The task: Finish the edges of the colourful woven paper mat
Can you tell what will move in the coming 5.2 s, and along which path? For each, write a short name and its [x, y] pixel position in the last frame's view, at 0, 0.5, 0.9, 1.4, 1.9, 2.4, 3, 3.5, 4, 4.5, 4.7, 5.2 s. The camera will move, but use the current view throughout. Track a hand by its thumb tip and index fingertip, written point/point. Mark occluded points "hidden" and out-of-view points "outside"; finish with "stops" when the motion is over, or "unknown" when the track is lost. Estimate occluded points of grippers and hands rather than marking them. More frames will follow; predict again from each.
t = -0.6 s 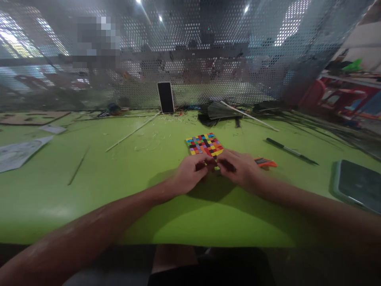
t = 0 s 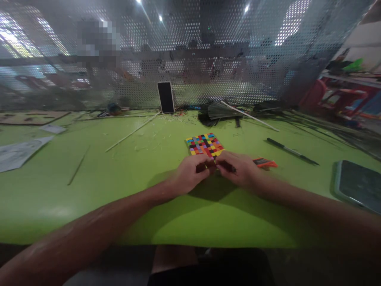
left hand: [213, 170]/[212, 171] [211, 169]/[212, 171] [212, 167]/[213, 170] [212, 166]/[214, 165] [212, 170]/[212, 170] [214, 170]/[212, 171] [214, 169]/[213, 167] [213, 170]/[211, 171] [211, 168]/[213, 168] [209, 168]/[212, 168] [205, 163]/[207, 165] [207, 158]/[209, 158]
right hand: [218, 166]/[217, 167] [220, 167]/[213, 167] [218, 167]/[213, 167] [218, 165]/[216, 165] [218, 168]/[214, 168] [215, 168]/[213, 169] [211, 166]/[218, 166] [213, 168]/[215, 170] [217, 168]/[214, 169] [216, 168]/[216, 172] [216, 177]/[209, 173] [217, 182]/[204, 158]

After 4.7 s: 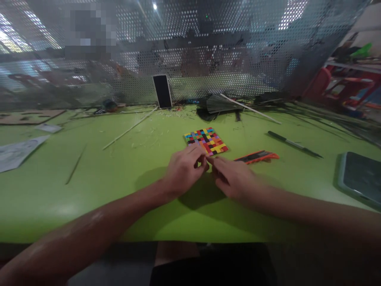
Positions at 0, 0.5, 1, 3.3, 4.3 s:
left hand: [205, 158]/[207, 161] [206, 153]/[208, 152] [211, 162]/[209, 163] outside [156, 126]/[158, 127]
right hand: [216, 172]/[209, 169] [217, 177]/[204, 153] [220, 165]/[212, 165] [233, 122]/[228, 121] [239, 118]/[235, 117]

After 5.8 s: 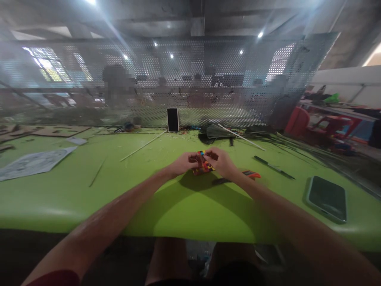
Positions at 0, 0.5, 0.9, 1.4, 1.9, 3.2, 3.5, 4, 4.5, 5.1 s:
left hand: [200, 167]/[203, 162] [202, 164]/[201, 162] [203, 161]/[201, 160] [203, 158]/[201, 157] [201, 158]/[203, 157] [201, 165]/[200, 163] [200, 168]/[199, 165] [202, 164]/[202, 160] stops
right hand: [205, 157]/[205, 158] [207, 156]/[207, 158] [205, 159]/[204, 160] [202, 161]/[202, 161] [205, 160]/[204, 162] [202, 161]/[202, 163] [201, 164]/[201, 165] [202, 159]/[204, 161] stops

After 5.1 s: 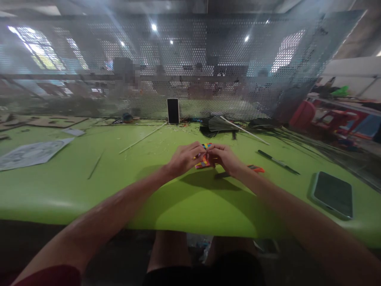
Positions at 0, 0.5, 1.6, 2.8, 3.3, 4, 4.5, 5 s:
left hand: [205, 155]/[206, 155] [203, 151]/[204, 152] [201, 154]/[204, 155] [199, 151]/[197, 155] [201, 152]/[202, 153] [207, 151]/[206, 153] [207, 152]/[205, 155] [207, 154]/[204, 156]
right hand: [207, 152]/[207, 153] [207, 153]/[205, 156] [205, 154]/[205, 156] [204, 157]/[199, 158] [207, 158]/[203, 156] [208, 150]/[204, 149] [207, 153]/[205, 154] [207, 154]/[205, 156]

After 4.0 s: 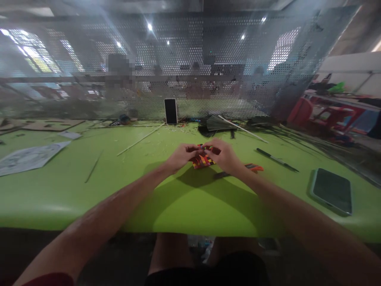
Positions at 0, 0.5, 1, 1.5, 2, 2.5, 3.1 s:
left hand: [205, 151]/[204, 153] [206, 152]/[203, 155] [206, 154]/[203, 156] [206, 154]/[203, 156] [205, 155]/[204, 155] [208, 159]/[204, 158] [203, 151]/[208, 150]
right hand: [207, 150]/[203, 148] [206, 152]/[203, 154] [205, 154]/[204, 156] [204, 155]/[205, 157] [203, 154]/[205, 154] [203, 157]/[205, 156] [207, 147]/[206, 150]

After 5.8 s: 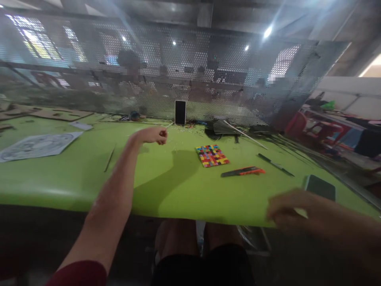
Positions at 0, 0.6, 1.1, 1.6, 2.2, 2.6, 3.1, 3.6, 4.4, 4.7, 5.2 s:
left hand: [167, 142]/[166, 140] [179, 144]/[181, 142] [176, 135]/[176, 134] [211, 160]/[211, 159] [212, 162]/[211, 160] [213, 161]/[211, 159] [211, 150]/[209, 149] [209, 164]/[211, 165] [215, 149]/[212, 152] [217, 153]/[213, 153] [215, 156]/[211, 157]

